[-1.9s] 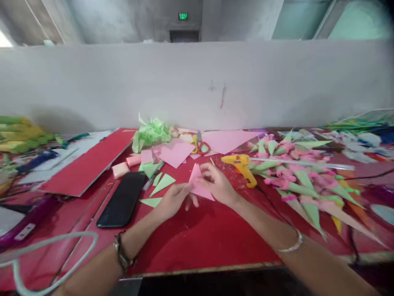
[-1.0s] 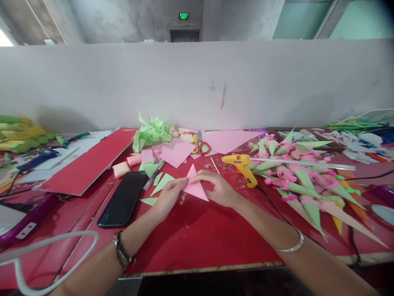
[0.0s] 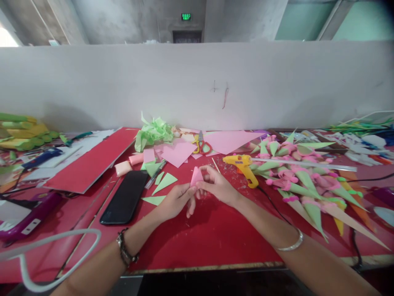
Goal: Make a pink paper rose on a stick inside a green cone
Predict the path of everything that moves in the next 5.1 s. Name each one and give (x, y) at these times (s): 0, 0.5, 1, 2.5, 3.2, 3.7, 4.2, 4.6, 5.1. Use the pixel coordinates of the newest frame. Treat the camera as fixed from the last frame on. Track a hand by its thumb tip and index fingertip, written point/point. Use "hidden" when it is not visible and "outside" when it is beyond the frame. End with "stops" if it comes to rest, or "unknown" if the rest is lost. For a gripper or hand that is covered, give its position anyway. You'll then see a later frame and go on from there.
small folded pink paper triangle: (196, 177) (203, 187) (204, 187) (194, 174) (195, 174) stops
pink paper sheet: (179, 152) (179, 152) (179, 152) (179, 152) (179, 152) (179, 152) (179, 152) (183, 151) (185, 144)
left hand: (197, 187)/(198, 199) (200, 194)/(199, 208) (202, 193)/(199, 211) (193, 182)/(186, 203) (189, 180)/(190, 196) (191, 181)/(189, 203) (154, 147)/(159, 155) (184, 164)/(177, 151) (175, 143)/(178, 134)
right hand: (197, 184)/(198, 173) (196, 184)/(200, 189) (203, 171)/(206, 191) (197, 178)/(201, 187) (197, 181)/(200, 190) (197, 180)/(200, 190) (199, 179)/(201, 189) (201, 177)/(197, 178) (206, 171)/(203, 155)

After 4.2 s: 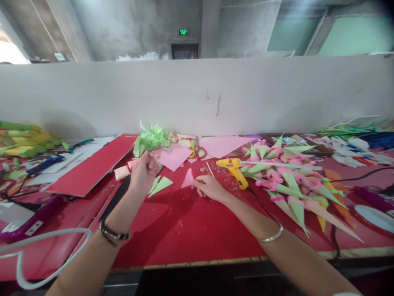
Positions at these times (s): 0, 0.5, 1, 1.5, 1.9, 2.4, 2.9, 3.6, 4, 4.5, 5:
pink paper sheet: (174, 157) (179, 156) (180, 149) (202, 206) (208, 223) (200, 219) (199, 218) (199, 218) (199, 217) (197, 215) (201, 210)
left hand: (151, 152)/(154, 160) (180, 168)/(173, 156) (170, 149)/(173, 140) (193, 233)/(196, 217) (197, 253)/(201, 212) (195, 240)/(195, 204) (195, 237)/(193, 199) (195, 238)/(193, 202) (192, 245)/(194, 212) (188, 252)/(194, 212) (186, 251)/(196, 222)
right hand: (192, 182)/(195, 191) (194, 179)/(191, 181) (199, 174)/(195, 159) (220, 215)/(211, 216) (225, 234)/(215, 237) (200, 216)/(207, 222) (195, 208)/(200, 213) (195, 207)/(200, 211) (195, 206)/(200, 212) (202, 216)/(194, 213) (206, 251)/(196, 242)

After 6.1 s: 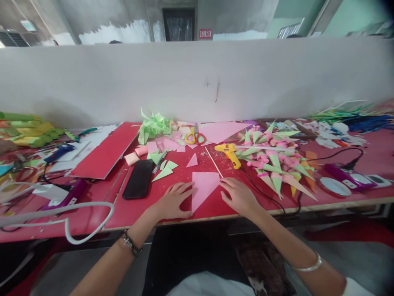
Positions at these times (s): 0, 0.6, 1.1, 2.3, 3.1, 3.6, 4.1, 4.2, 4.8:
pink paper sheet: (203, 187) (193, 183) (200, 200) (197, 194) (197, 195) (198, 194) (194, 191) (195, 190) (200, 192)
left hand: (191, 214)/(197, 189) (198, 200)/(201, 191) (185, 200)/(193, 195) (180, 200)/(185, 189) (169, 213)/(185, 208) (166, 214)/(183, 208) (186, 210)/(186, 195) (187, 206)/(187, 194) (198, 190)/(190, 195)
right hand: (223, 191)/(217, 184) (205, 190)/(200, 177) (214, 195)/(202, 191) (203, 197)/(207, 200) (211, 206)/(194, 205) (226, 207)/(210, 202) (197, 204)/(190, 195) (196, 199)/(191, 197) (206, 185)/(208, 193)

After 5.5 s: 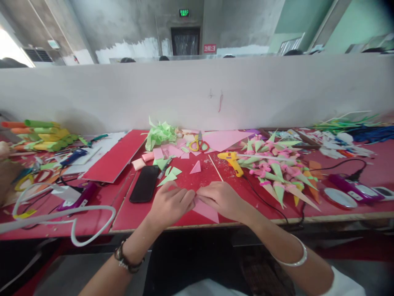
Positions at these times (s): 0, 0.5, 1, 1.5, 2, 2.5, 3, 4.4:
pink paper sheet: (206, 209) (201, 198) (201, 197) (195, 199) (196, 206) (190, 200) (187, 200) (188, 204)
left hand: (190, 195)/(190, 199) (180, 182)/(187, 182) (190, 189)/(186, 199) (190, 195)/(191, 200) (190, 185)/(189, 196) (187, 183)/(182, 195) (181, 189)/(172, 201) (181, 211)/(178, 198)
right hand: (197, 197)/(202, 204) (214, 191)/(207, 195) (215, 188)/(205, 193) (200, 188)/(203, 198) (198, 185)/(203, 196) (198, 188)/(204, 198) (205, 187)/(215, 199) unknown

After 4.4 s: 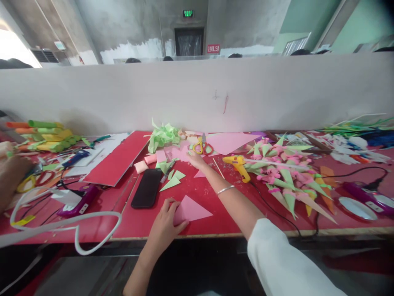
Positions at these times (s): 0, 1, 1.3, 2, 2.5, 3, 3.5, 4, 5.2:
pink paper sheet: (191, 210) (207, 216) (208, 215) (205, 210) stops
left hand: (185, 218)/(181, 204) (200, 245)/(206, 219) (199, 231)/(206, 223) (196, 216)/(193, 223) (194, 212)/(190, 220) (190, 216)/(191, 213) (190, 224)/(201, 210) (188, 223)/(201, 208) (188, 225)/(200, 207)

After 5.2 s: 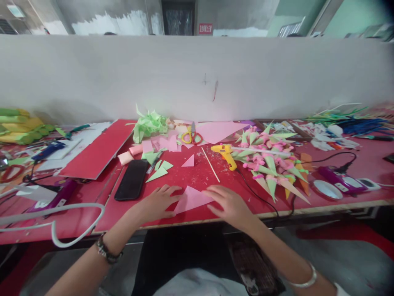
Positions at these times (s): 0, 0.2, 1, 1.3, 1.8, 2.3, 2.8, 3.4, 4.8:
pink paper sheet: (192, 200) (190, 203) (194, 201) (193, 204) (187, 203) (187, 211) (195, 183) (187, 186) (184, 193)
left hand: (175, 214)/(187, 197) (182, 228)/(188, 203) (185, 200)/(184, 203) (185, 197)/(182, 206) (171, 199)/(167, 209) (183, 195)/(181, 203) (169, 190)/(174, 187) (185, 198)/(186, 192) (175, 190)/(171, 202)
right hand: (210, 205)/(204, 194) (195, 224)/(190, 210) (200, 189)/(198, 194) (193, 194)/(193, 199) (212, 184)/(209, 185) (190, 197)/(192, 204) (209, 180)/(210, 189) (196, 186)/(199, 196) (199, 211)/(190, 190)

